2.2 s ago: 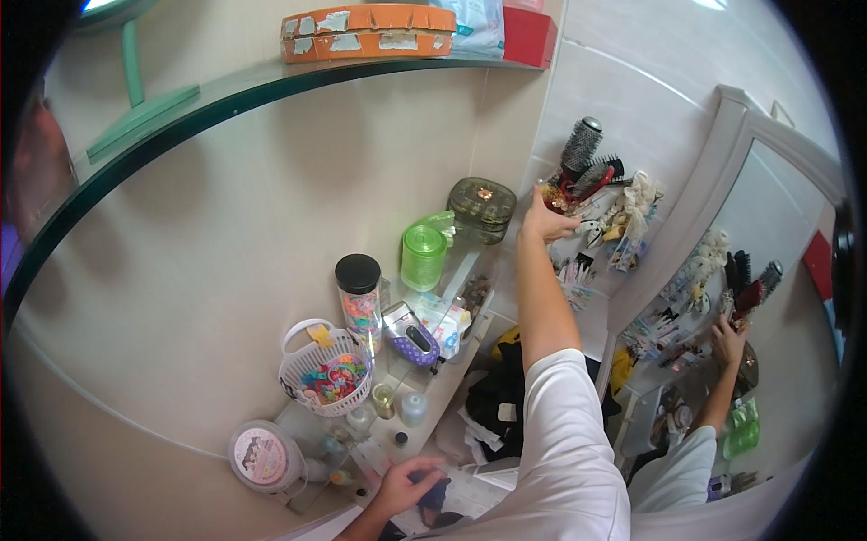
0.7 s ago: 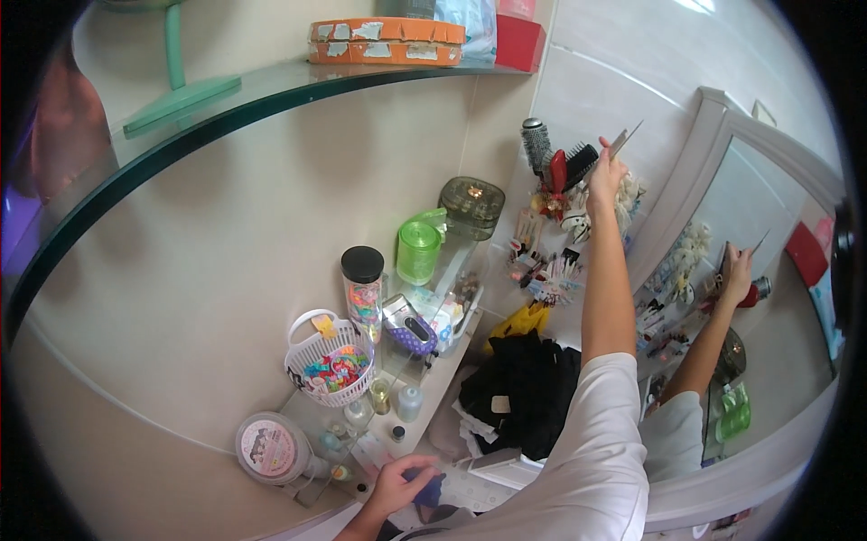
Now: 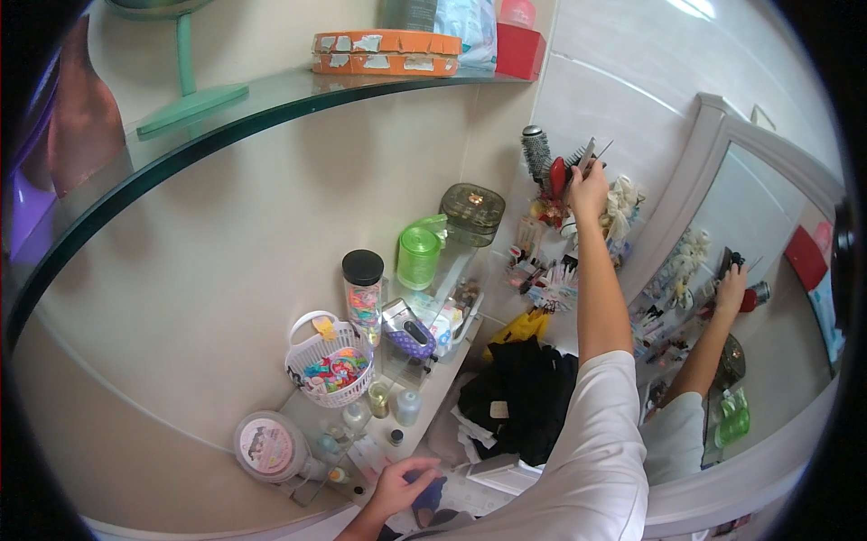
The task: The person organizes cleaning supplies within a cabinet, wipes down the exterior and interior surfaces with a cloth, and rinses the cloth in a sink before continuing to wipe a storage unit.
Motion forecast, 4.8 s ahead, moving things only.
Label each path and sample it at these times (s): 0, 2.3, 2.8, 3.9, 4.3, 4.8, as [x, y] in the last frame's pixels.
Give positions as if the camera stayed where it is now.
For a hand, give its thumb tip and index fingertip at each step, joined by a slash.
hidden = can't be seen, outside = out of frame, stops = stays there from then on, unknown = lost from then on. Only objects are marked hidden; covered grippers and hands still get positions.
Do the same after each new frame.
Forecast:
blue cleaning cloth: [427, 496] [414, 511] [408, 527] outside outside outside
round orange box: [386, 55] [386, 55] [418, 55] [403, 518] outside outside
left hand: [433, 472]/[437, 461] [418, 487]/[422, 474] [412, 505]/[417, 493] [378, 530]/[400, 485] outside/[381, 515] outside
right hand: [574, 166]/[583, 166] [492, 71]/[506, 36] [462, 94]/[473, 38] outside/[421, 482] outside/[380, 516] outside

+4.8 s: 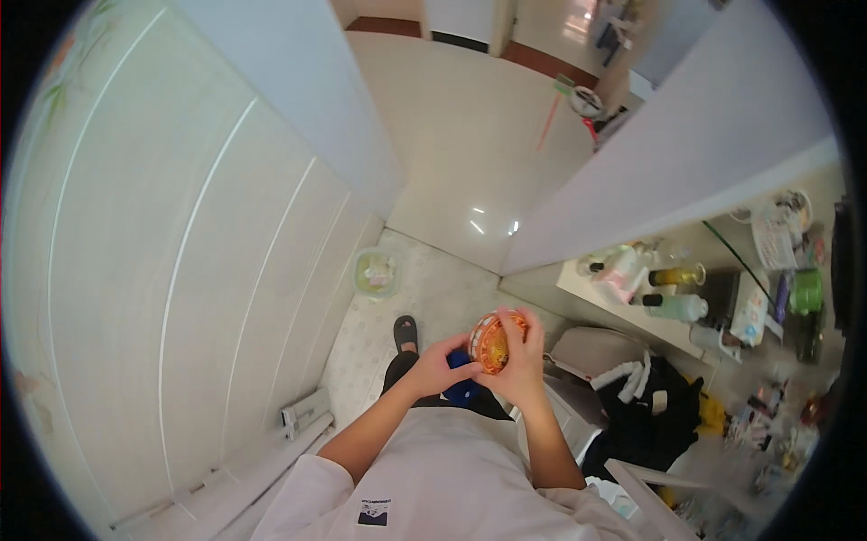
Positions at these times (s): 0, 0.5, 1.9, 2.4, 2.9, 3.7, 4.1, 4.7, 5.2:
blue cleaning cloth: [459, 377] [349, 355] [504, 330] [533, 335] [555, 282] [654, 189] hidden [658, 178] hidden
round orange box: [496, 342] [376, 308] [390, 274] [390, 274] [390, 274] hidden hidden hidden hidden
left hand: [476, 363]/[481, 336] [346, 339]/[343, 323] [487, 332]/[490, 290] [502, 292]/[507, 285] [528, 284]/[540, 279] [687, 227]/[692, 178] unknown
right hand: [470, 368]/[498, 313] [390, 314]/[396, 303] [534, 329]/[527, 326] [599, 356]/[575, 342] [499, 292]/[530, 254] unknown

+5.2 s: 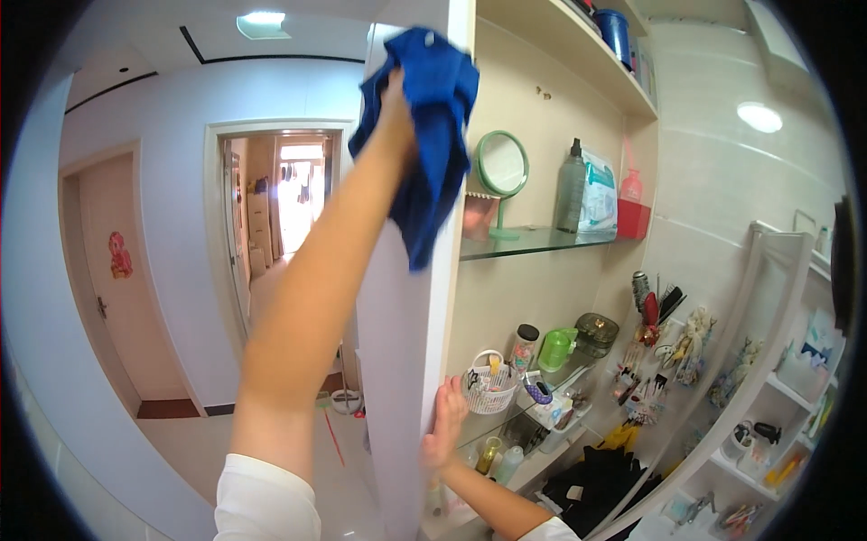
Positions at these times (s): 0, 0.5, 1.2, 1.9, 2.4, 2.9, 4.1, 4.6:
blue cleaning cloth: [423, 128] [457, 256] [436, 5] [431, 332] [413, 457] [410, 278] [404, 201] [402, 69]
left hand: [452, 93]/[434, 68] [474, 262]/[468, 247] [485, 25]/[480, 15] [465, 361]/[468, 342] [435, 475]/[427, 452] [443, 260]/[420, 221] [409, 167]/[396, 150] [439, 6]/outside
right hand: [428, 434]/[447, 384] [443, 441]/[486, 390] outside [412, 400]/[428, 357] [409, 496]/[416, 480] [424, 434]/[471, 398] [407, 451]/[450, 412] [408, 438]/[438, 402]

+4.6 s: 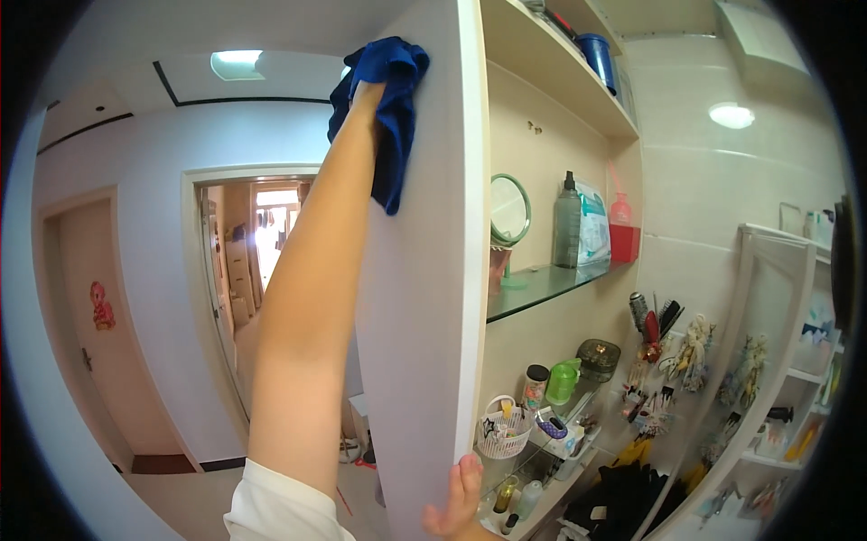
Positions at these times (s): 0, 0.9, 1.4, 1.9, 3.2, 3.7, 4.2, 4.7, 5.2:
blue cleaning cloth: [383, 108] [451, 305] [429, 538] [426, 480] outside outside outside outside outside
left hand: [424, 36]/[407, 26] [508, 320]/[485, 253] outside/[460, 531] [453, 489]/[436, 461] outside outside outside outside outside
right hand: [428, 500]/[456, 463] [444, 520]/[496, 488] [461, 534]/[489, 496] [462, 515]/[497, 476] [449, 501]/[464, 468] [463, 528]/[484, 503] outside outside outside

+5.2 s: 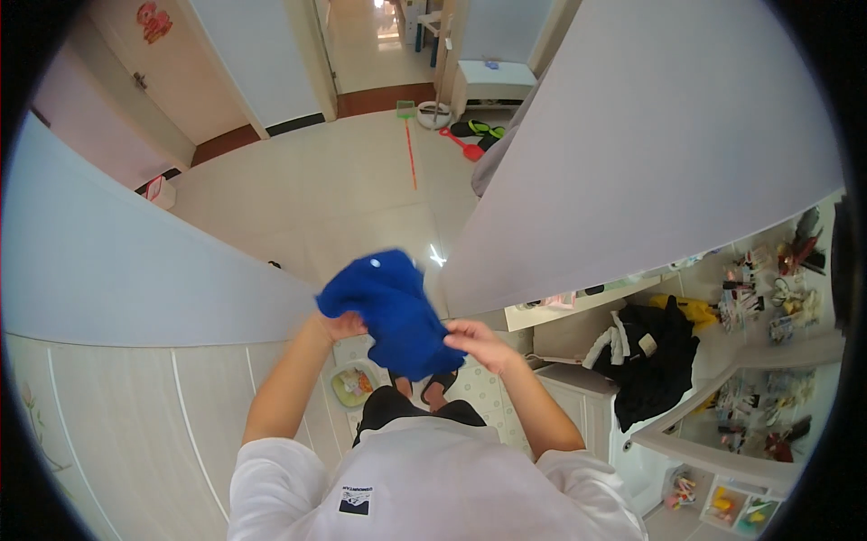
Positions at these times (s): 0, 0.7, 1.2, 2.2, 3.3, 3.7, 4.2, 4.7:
blue cleaning cloth: [392, 311] [395, 304] [425, 306] [368, 287] [390, 192] [419, 166] [428, 181] [572, 58]
left hand: [353, 295]/[376, 284] [351, 301]/[363, 304] [404, 308]/[417, 304] [322, 294]/[322, 273] [358, 184]/[366, 172] [405, 136]/[409, 141] [440, 177]/[435, 196] [547, 25]/[618, 14]
right hand: [444, 335]/[437, 328] [442, 308]/[433, 286] [455, 301]/[450, 275] [445, 283]/[442, 274] [417, 216]/[420, 208] [440, 191]/[442, 192] [404, 164]/[424, 178] [546, 77]/[596, 75]

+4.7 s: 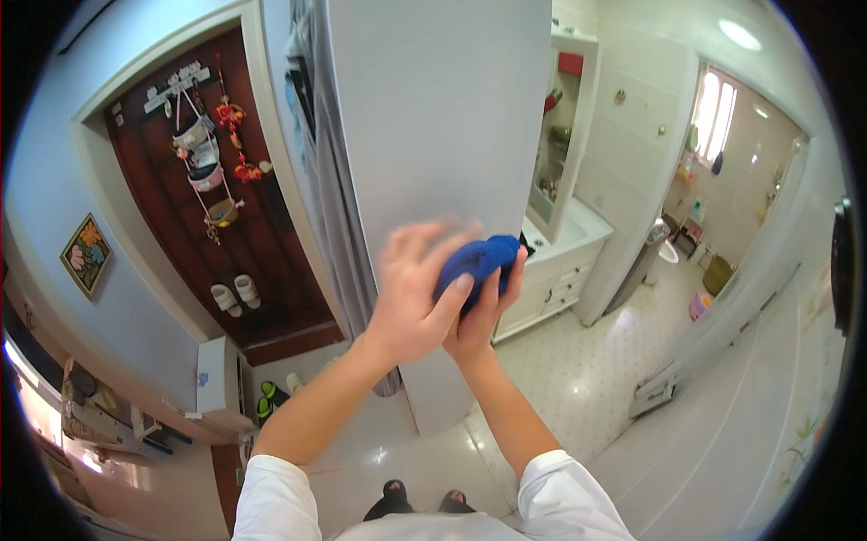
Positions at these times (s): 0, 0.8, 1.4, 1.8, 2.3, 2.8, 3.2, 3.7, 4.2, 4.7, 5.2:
blue cleaning cloth: [478, 268] outside [445, 227] outside [440, 262] outside [375, 65] [422, 270] [507, 165] [474, 308] outside
left hand: [453, 276]/[456, 228] [372, 158]/[352, 93] [367, 152]/[362, 94] [374, 156]/[358, 96] [336, 165]/[358, 96] [327, 251]/[345, 184] [293, 296]/[306, 248] [328, 276]/[336, 222] [368, 224]/[332, 164] [363, 234]/[335, 171] [395, 228]/[360, 169]
right hand: [448, 292]/[493, 258] outside [414, 238]/[445, 199] unknown

